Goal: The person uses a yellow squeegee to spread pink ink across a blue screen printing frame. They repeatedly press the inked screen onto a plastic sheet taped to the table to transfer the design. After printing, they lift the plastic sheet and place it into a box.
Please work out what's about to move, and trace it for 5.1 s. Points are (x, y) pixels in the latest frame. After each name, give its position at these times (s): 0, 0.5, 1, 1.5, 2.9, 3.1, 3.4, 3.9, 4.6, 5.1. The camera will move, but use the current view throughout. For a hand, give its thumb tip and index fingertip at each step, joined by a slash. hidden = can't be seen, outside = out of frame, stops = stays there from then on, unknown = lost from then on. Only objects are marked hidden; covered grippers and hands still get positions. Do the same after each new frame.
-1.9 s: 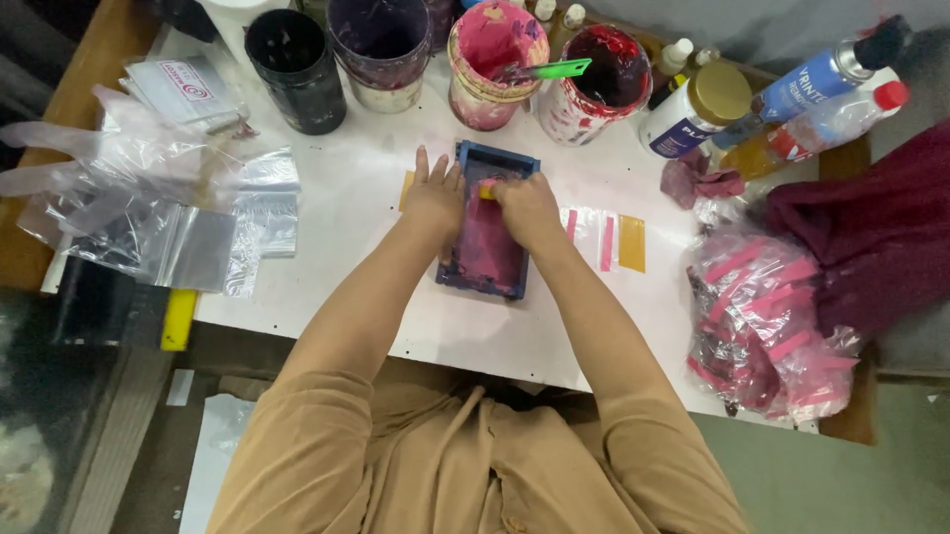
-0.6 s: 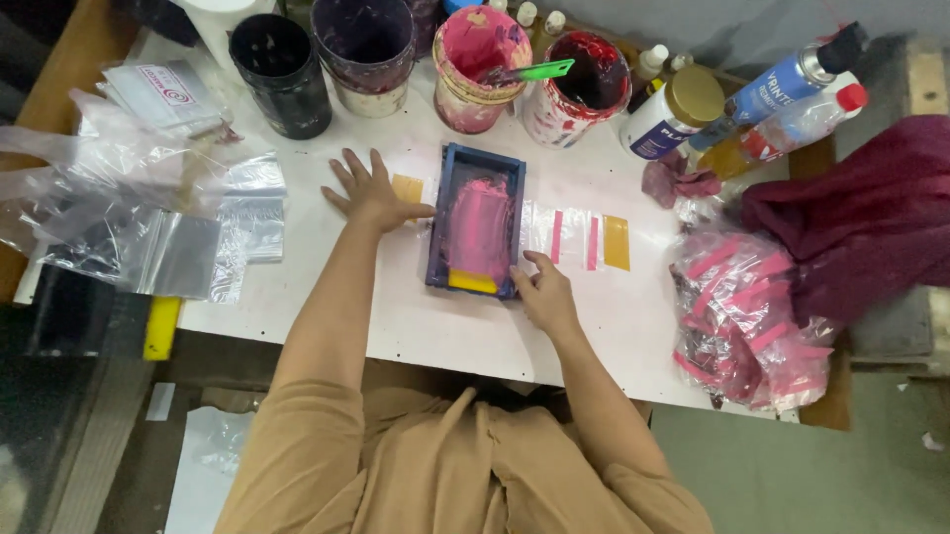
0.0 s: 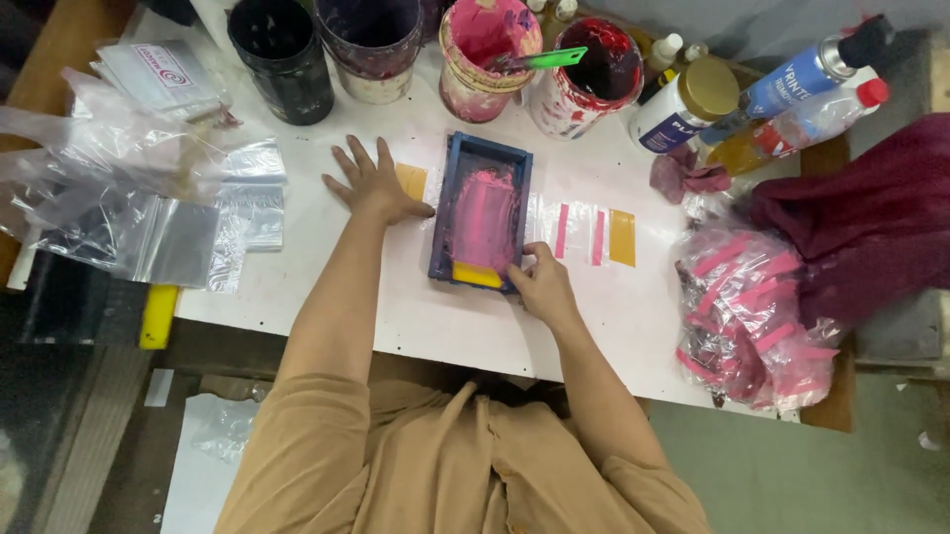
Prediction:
blue screen printing frame: (481, 214) (482, 213) (483, 212) (485, 212) (635, 241) (602, 243) (467, 225) (345, 201) (327, 192) (327, 192)
yellow squeegee: (477, 274) (477, 274) (477, 274) (477, 274) (610, 293) (585, 299) (470, 295) (350, 269) (342, 260) (342, 260)
plastic sheet with pink stripes: (533, 225) (533, 225) (533, 225) (533, 225) (533, 225) (533, 225) (533, 225) (533, 225) (544, 219) (550, 210)
left hand: (432, 213)/(377, 142) (433, 213)/(377, 142) (432, 213)/(378, 142) (432, 214)/(379, 143) (421, 182)/(371, 140) (371, 170)/(351, 153) (290, 174)/(298, 174) (178, 213)/(254, 181) (439, 182)/(437, 149) (419, 179)/(424, 152)
right hand: (504, 268)/(520, 256) (508, 268)/(519, 257) (509, 268)/(519, 257) (509, 268)/(519, 259) (640, 302)/(651, 295) (615, 302)/(624, 293) (504, 283)/(513, 267) (386, 253)/(394, 230) (625, 237)/(626, 227) (609, 221)/(608, 210)

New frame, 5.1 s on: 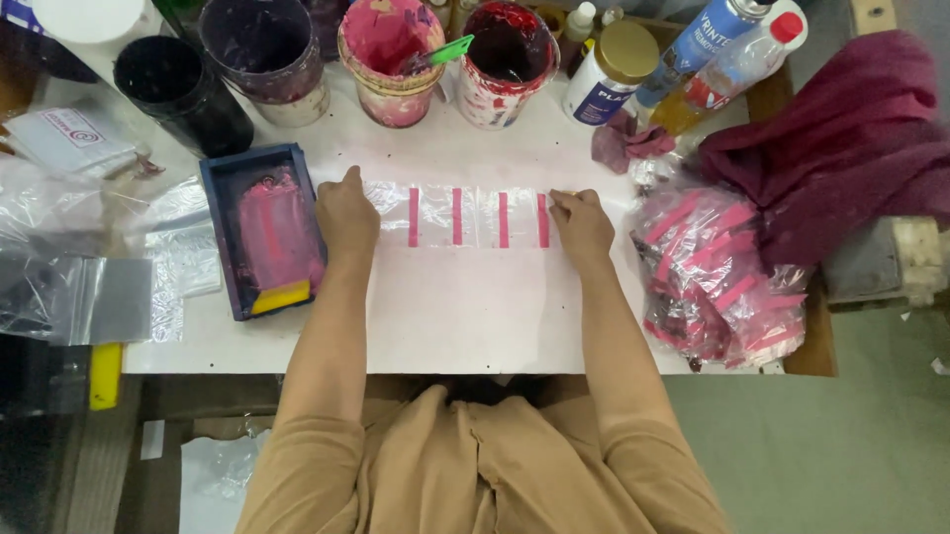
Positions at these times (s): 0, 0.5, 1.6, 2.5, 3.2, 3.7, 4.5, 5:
plastic sheet with pink stripes: (463, 217) (463, 218) (465, 218) (517, 215) (697, 221) (714, 247) (701, 236) (710, 247)
left hand: (353, 201)/(353, 174) (355, 204)/(348, 177) (362, 204)/(358, 199) (432, 170)/(432, 164) (652, 132)/(669, 136) (682, 149)/(705, 152) (650, 183)/(656, 143) (527, 190)/(521, 155)
right hand: (554, 209)/(551, 198) (558, 209)/(560, 194) (553, 208)/(550, 197) (603, 239)/(601, 238) (773, 307)/(772, 306) (793, 332)/(790, 326) (722, 267)/(750, 248) (576, 225)/(588, 202)

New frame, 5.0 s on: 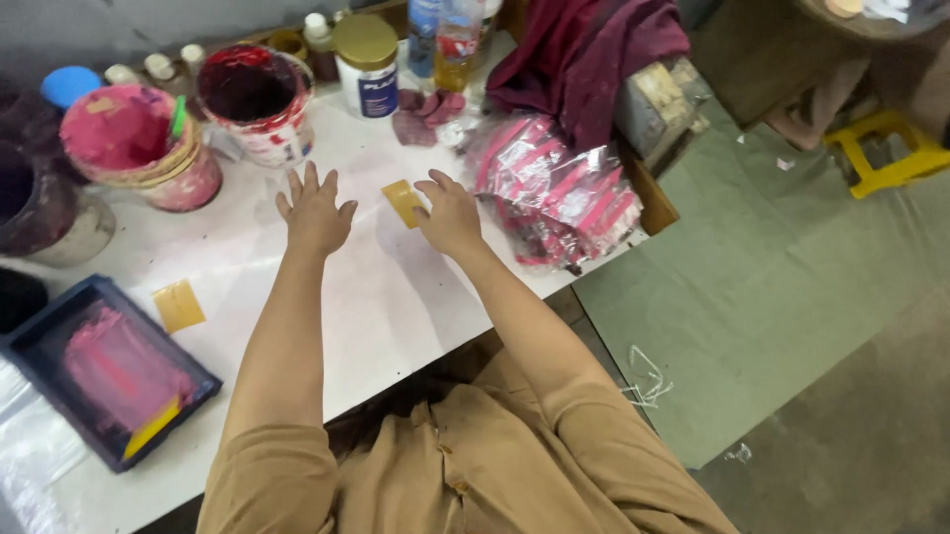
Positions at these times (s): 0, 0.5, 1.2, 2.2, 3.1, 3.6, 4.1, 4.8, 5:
left hand: (353, 203)/(333, 175) (322, 244)/(287, 224) (311, 246)/(281, 231) outside outside outside outside outside outside
right hand: (418, 210)/(417, 185) (339, 235)/(340, 211) (320, 239)/(322, 216) (86, 401)/(49, 379) outside outside outside outside outside

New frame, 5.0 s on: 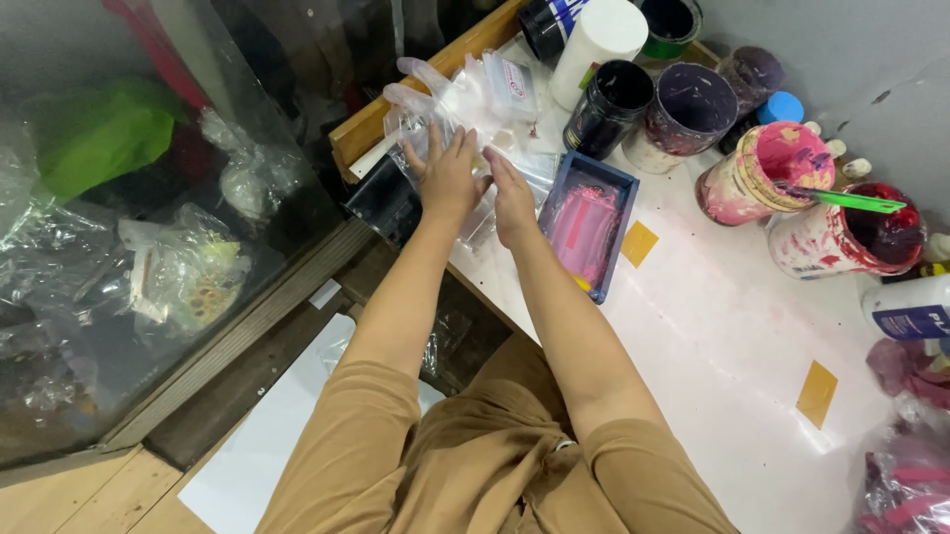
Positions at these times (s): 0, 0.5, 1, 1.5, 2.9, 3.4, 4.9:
clear plastic sheet: (481, 172) (522, 166) (697, 255) (736, 326) stops
left hand: (486, 178)/(472, 134) (502, 151)/(506, 154) (653, 230)/(664, 208) (670, 281)/(685, 254) (705, 323)/(674, 286) (700, 318)/(670, 285) (704, 324)/(678, 283)
right hand: (496, 159)/(489, 146) (563, 160)/(567, 148) (754, 277)/(768, 269) (779, 391)/(792, 388) (763, 387)/(774, 385) (763, 387)/(776, 385) (775, 395)/(790, 385)

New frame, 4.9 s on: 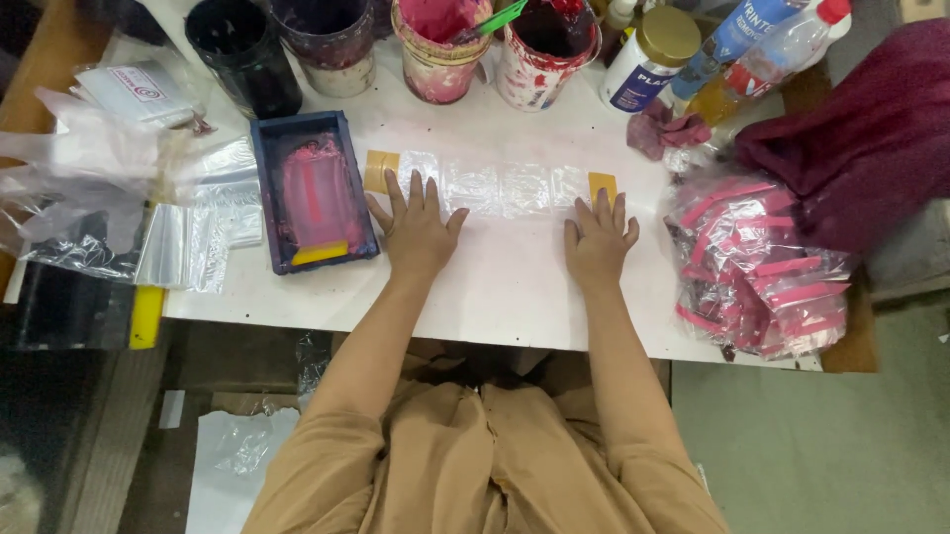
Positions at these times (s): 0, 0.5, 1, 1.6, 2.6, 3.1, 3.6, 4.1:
blue screen printing frame: (313, 191) (313, 191) (313, 191) (313, 191) (403, 167) (561, 182) (573, 185) (571, 199)
yellow squeegee: (319, 254) (319, 254) (319, 254) (319, 254) (414, 241) (556, 254) (567, 253) (565, 265)
left hand: (464, 208)/(429, 184) (464, 207)/(427, 188) (464, 210)/(427, 187) (264, 212)/(244, 200) (366, 226)/(341, 181) (519, 281)/(514, 198) (527, 263)/(525, 196) (527, 274)/(528, 212)
right hand: (571, 221)/(578, 204) (575, 223)/(578, 209) (576, 223)/(580, 210) (516, 202)/(543, 169) (455, 207)/(466, 176) (612, 235)/(625, 207) (620, 235)/(632, 211) (611, 248)/(625, 227)

